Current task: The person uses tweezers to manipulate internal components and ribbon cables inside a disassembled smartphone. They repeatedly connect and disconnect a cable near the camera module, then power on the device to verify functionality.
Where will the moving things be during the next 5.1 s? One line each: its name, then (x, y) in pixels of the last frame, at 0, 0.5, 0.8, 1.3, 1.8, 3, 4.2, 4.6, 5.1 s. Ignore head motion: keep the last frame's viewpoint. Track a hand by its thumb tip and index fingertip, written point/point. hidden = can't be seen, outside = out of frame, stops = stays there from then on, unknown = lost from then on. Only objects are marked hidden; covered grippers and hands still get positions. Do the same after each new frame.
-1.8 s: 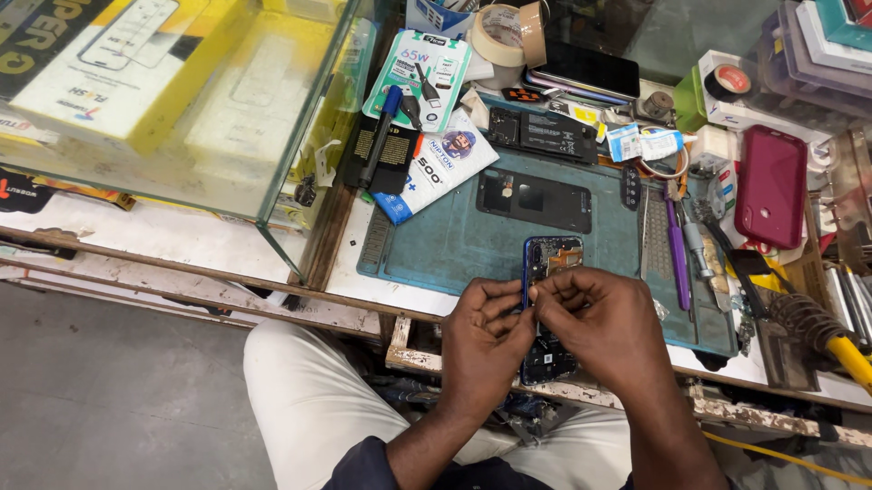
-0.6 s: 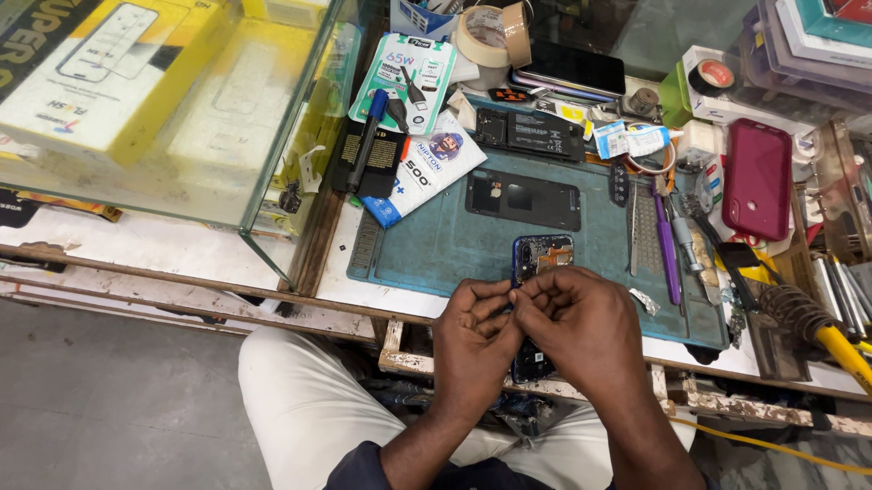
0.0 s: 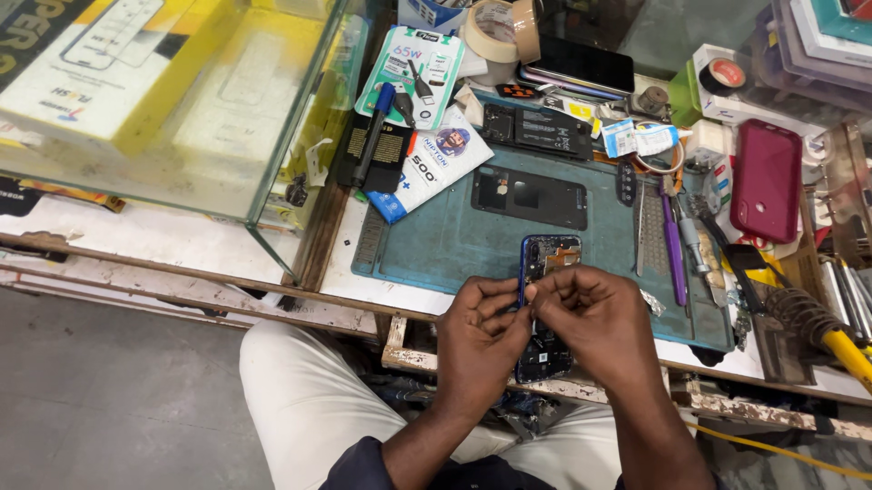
opened blue smartphone with exposed internals: (549, 308) (544, 308) (544, 308) (545, 308) (546, 310) (557, 335) (581, 380) (583, 390) (577, 390)
left hand: (528, 311)/(514, 286) (525, 312)/(515, 287) (525, 314)/(512, 288) (524, 309)/(513, 286) (525, 308)/(513, 287) (536, 325)/(524, 299) (539, 344)/(531, 355) (545, 355)/(546, 357) (538, 354)/(533, 363)
right hand: (534, 299)/(535, 293) (532, 290)/(532, 290) (527, 291)/(529, 291) (526, 299)/(529, 296) (521, 296)/(531, 285) (559, 319)/(571, 278) (555, 366)/(575, 320) (559, 382)/(571, 329) (557, 380)/(566, 326)

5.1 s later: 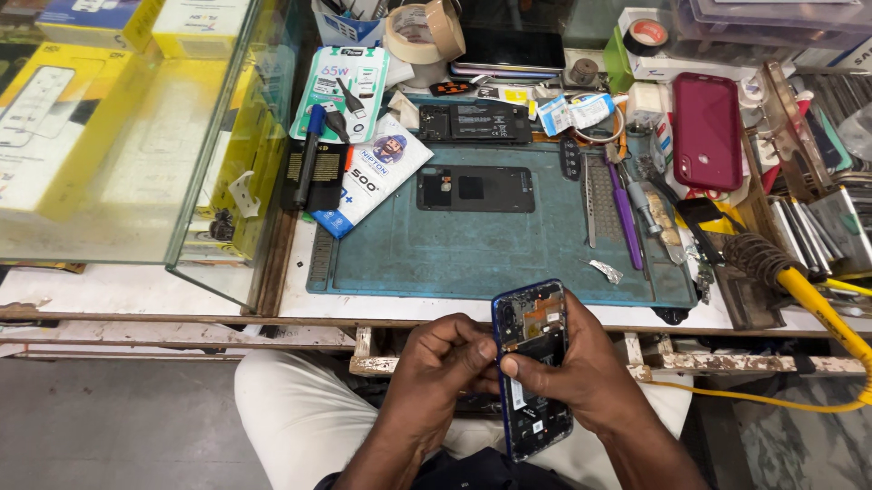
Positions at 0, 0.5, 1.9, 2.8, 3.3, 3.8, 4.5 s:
opened blue smartphone with exposed internals: (533, 369) (528, 368) (525, 372) (522, 349) (527, 362) (525, 366) (556, 399)
left hand: (489, 340)/(487, 350) (481, 327)/(486, 345) (482, 346)/(488, 343) (499, 363)/(484, 310) (480, 333)/(483, 326) (504, 345)/(491, 266) (540, 364)/(544, 312)
right hand: (510, 363)/(520, 308) (503, 355)/(512, 306) (500, 369)/(513, 310) (510, 331)/(524, 295) (516, 338)/(515, 286) (523, 346)/(507, 275) (558, 402)/(527, 325)

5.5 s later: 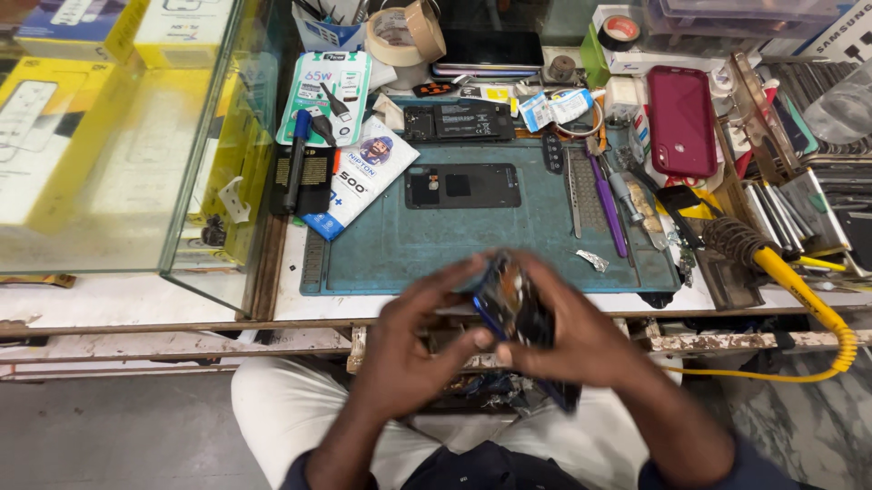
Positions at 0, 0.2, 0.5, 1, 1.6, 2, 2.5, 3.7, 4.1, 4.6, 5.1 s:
opened blue smartphone with exposed internals: (526, 329) (501, 261) (480, 248) stops
left hand: (485, 338)/(477, 267) (440, 304)/(417, 230) (430, 289)/(416, 209) (435, 285)/(429, 215) (437, 288)/(423, 218) (443, 281)/(423, 216) (448, 283)/(430, 218) (448, 279)/(426, 214) stops
right hand: (499, 358)/(504, 256) (486, 302)/(485, 212) (466, 290)/(438, 214) (470, 288)/(438, 213) (460, 283)/(467, 263) (531, 272)/(538, 264) (608, 221)/(603, 207) (493, 281)/(486, 267) (485, 275)/(481, 264) stops

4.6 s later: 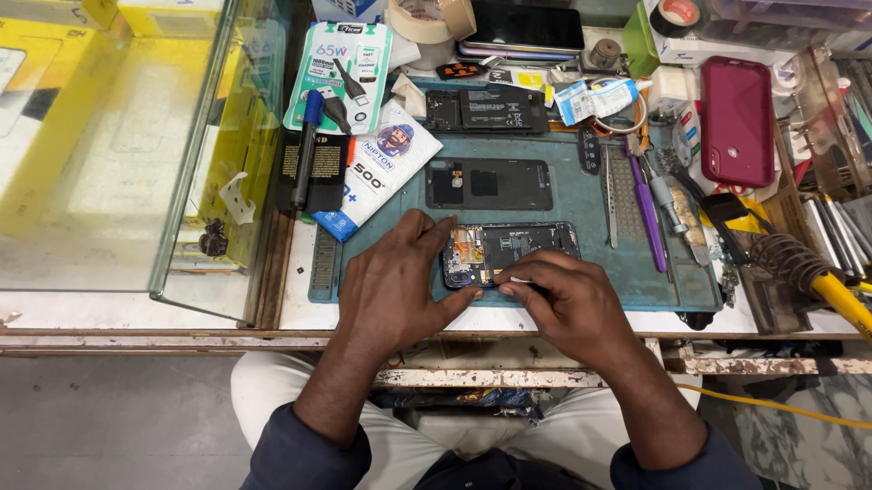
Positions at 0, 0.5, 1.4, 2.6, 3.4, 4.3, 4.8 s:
thin metal tweezers: (519, 280) (520, 283) (523, 287) (559, 279) (538, 291) (527, 286) (527, 288)
right hand: (508, 289)/(504, 278) (506, 291)/(502, 280) (506, 293)/(504, 281) (542, 285)/(539, 272) (526, 298)/(531, 294) (537, 304)/(525, 288) (524, 304)/(526, 299)

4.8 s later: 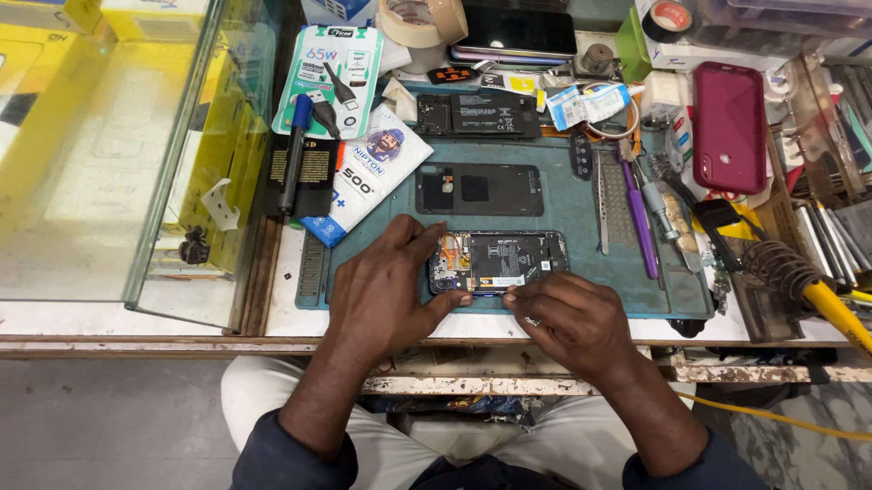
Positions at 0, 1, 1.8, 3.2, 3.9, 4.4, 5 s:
thin metal tweezers: (518, 295) (535, 292) (519, 294) (491, 298) (486, 291) (486, 292) (541, 200)
left hand: (468, 301)/(438, 226) (467, 303)/(439, 226) (467, 304)/(439, 225) (446, 305)/(439, 221) (450, 296)/(437, 214) (451, 296)/(438, 214) (451, 301)/(437, 207)
right hand: (515, 311)/(517, 306) (525, 294)/(512, 282) (507, 298)/(514, 290) (500, 316)/(493, 299) (482, 301)/(488, 289) (485, 301)/(489, 289) (535, 201)/(536, 193)

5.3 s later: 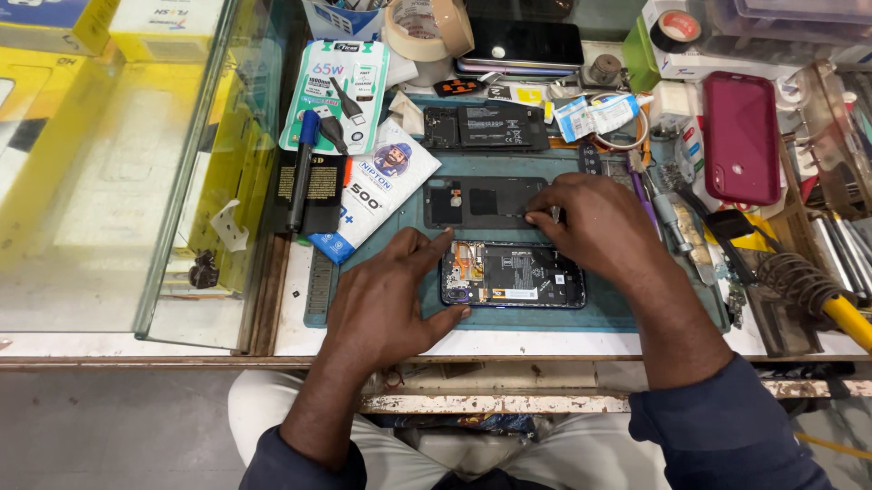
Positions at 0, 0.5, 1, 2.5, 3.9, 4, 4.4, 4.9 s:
thin metal tweezers: (540, 215) (541, 291) (516, 303) (502, 307) stops
left hand: (459, 316)/(445, 229) (457, 321)/(444, 229) (455, 316)/(443, 234) (469, 308)/(440, 238) stops
right hand: (532, 223)/(535, 211) (523, 302)/(530, 292) (511, 314)/(517, 300) (501, 319)/(509, 301) (511, 324)/(510, 302) (512, 324)/(511, 302) (514, 322)/(508, 301) (506, 320)/(502, 305)

